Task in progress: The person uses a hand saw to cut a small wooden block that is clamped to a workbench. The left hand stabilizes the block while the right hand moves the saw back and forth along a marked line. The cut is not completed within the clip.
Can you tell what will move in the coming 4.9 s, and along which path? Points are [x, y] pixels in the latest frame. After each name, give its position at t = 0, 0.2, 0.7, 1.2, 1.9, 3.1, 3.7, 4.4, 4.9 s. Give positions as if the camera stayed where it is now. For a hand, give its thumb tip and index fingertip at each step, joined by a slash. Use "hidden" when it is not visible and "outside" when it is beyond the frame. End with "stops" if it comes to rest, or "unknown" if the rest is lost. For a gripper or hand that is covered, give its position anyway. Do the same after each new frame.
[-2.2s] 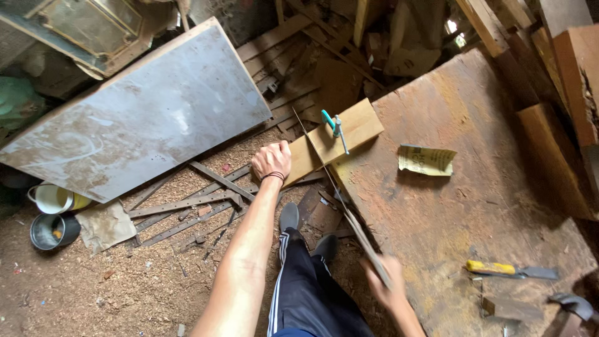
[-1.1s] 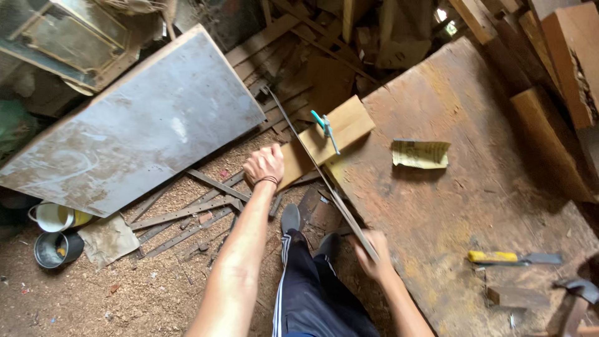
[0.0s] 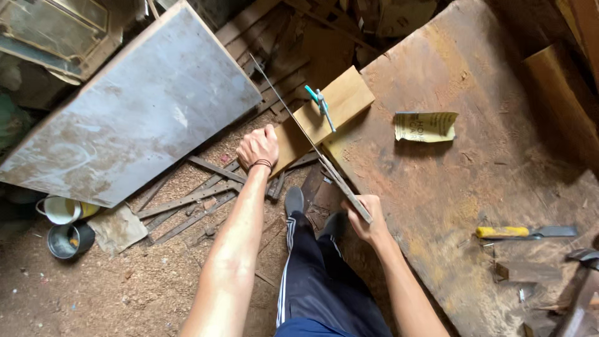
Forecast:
hand saw with wooden handle: [314, 148] [351, 198] [337, 184] [337, 186] [360, 219] [332, 175] [354, 200] [315, 150] [322, 157]
left hand: [266, 126]/[266, 137] [263, 127]/[267, 143] [263, 127]/[266, 147] [262, 128]/[267, 147] [260, 128]/[265, 148] [264, 130]/[269, 147] stops
right hand: [354, 216]/[358, 223] [388, 259]/[389, 265] [378, 247]/[380, 254] [376, 247]/[380, 259] [393, 274]/[390, 275] [371, 233]/[372, 244] [391, 263]/[391, 270] [353, 219]/[358, 227] [361, 223]/[368, 231]

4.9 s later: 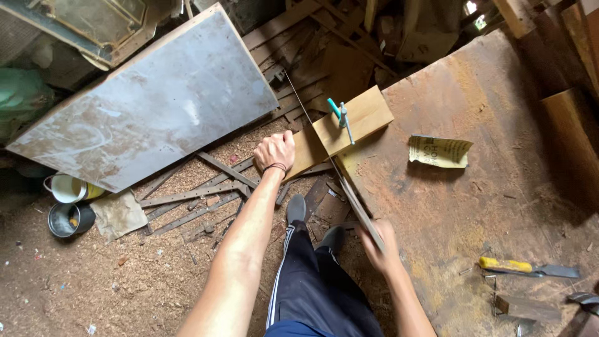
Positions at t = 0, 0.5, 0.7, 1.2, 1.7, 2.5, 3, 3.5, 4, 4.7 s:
hand saw with wooden handle: [333, 163] [384, 216] [389, 212] [373, 136] [357, 127] [343, 123] [331, 143] [332, 138] [329, 144] [325, 154]
left hand: [280, 130]/[283, 149] [287, 126]/[288, 143] [289, 127]/[290, 143] [316, 142]/[297, 132] [321, 144]/[309, 135] [297, 131]/[294, 137] [326, 175]/[306, 143] [300, 169]/[285, 136] [305, 187]/[293, 148] [298, 190]/[299, 155]
right hand: [364, 233]/[369, 241] [422, 281]/[427, 290] [435, 279]/[431, 274] [419, 233]/[412, 230] [387, 198]/[387, 186] [360, 202]/[366, 212] [356, 197]/[361, 204] [360, 193]/[365, 207] [356, 193]/[354, 197] [343, 189]/[345, 200]

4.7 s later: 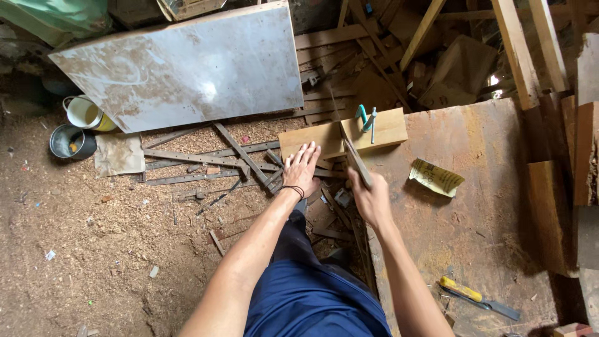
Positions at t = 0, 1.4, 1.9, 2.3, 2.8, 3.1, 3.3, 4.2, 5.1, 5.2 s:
hand saw with wooden handle: [348, 143] [354, 162] [355, 160] [357, 164] [357, 156] [350, 134] [356, 160] [343, 176] [351, 193] [356, 227]
left hand: [307, 175]/[318, 145] [314, 173]/[312, 129] [315, 172]/[315, 129] [315, 172]/[314, 130] [327, 156]/[314, 133] [324, 147]/[314, 133] [321, 140]/[311, 135] [313, 133]/[310, 130] stops
right hand: [355, 175]/[352, 187] [366, 202]/[360, 209] [366, 199]/[362, 207] [366, 200]/[363, 200] [362, 187]/[364, 202] [355, 163]/[358, 183] [362, 201]/[363, 211] [349, 238]/[350, 244] [358, 250]/[353, 260] [361, 275]/[359, 282]

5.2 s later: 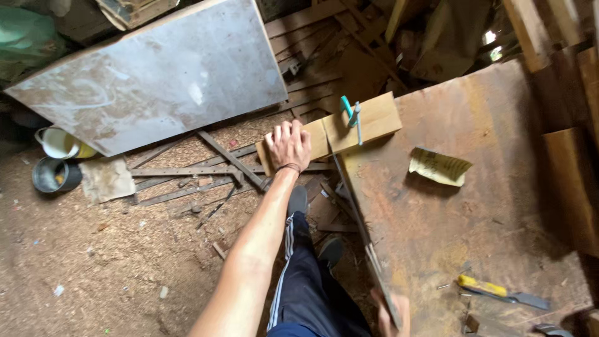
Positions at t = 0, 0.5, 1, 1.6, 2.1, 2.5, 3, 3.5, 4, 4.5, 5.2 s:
hand saw with wooden handle: [362, 229] [352, 207] [339, 161] [343, 179] [334, 153] [333, 148] [338, 165] [344, 194] [361, 230] [358, 228] [350, 189]
right hand: [374, 281]/[372, 288] [364, 258]/[363, 264] [356, 234]/[357, 236] [363, 246]/[362, 248] [353, 223]/[354, 225] [354, 215]/[354, 219] [358, 225]/[356, 237] [361, 256]/[369, 272] [380, 282]/[379, 296] [371, 280]/[370, 293] [372, 249]/[370, 264]

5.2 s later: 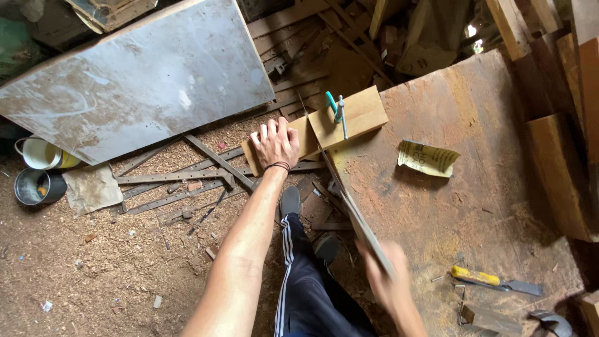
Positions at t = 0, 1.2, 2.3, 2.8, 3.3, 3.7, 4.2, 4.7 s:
hand saw with wooden handle: [341, 185] [339, 187] [342, 201] [328, 168] [326, 160] [325, 167] [342, 207] [360, 235]
right hand: [365, 244]/[363, 260] [359, 242]/[360, 257] [353, 245]/[356, 260] [339, 225]/[337, 218] [335, 218]/[334, 227] [346, 232]/[352, 251] [364, 271]/[368, 287] [381, 285]/[374, 298]

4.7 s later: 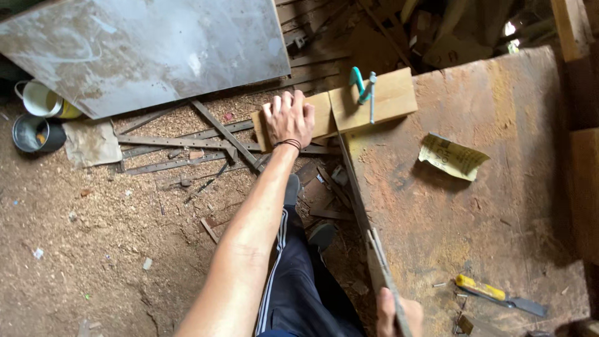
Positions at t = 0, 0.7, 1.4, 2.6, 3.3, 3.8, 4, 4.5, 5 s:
hand saw with wooden handle: [367, 225] [359, 203] [356, 193] [359, 196] [353, 185] [362, 201] [344, 144] [354, 182] [354, 186]
right hand: [382, 278]/[372, 289] [367, 266]/[368, 285] [363, 252]/[358, 270] [366, 253]/[362, 264] [360, 246]/[361, 264] [374, 267]/[368, 272] [354, 214]/[356, 225] [361, 240]/[362, 260] [365, 248]/[361, 267]

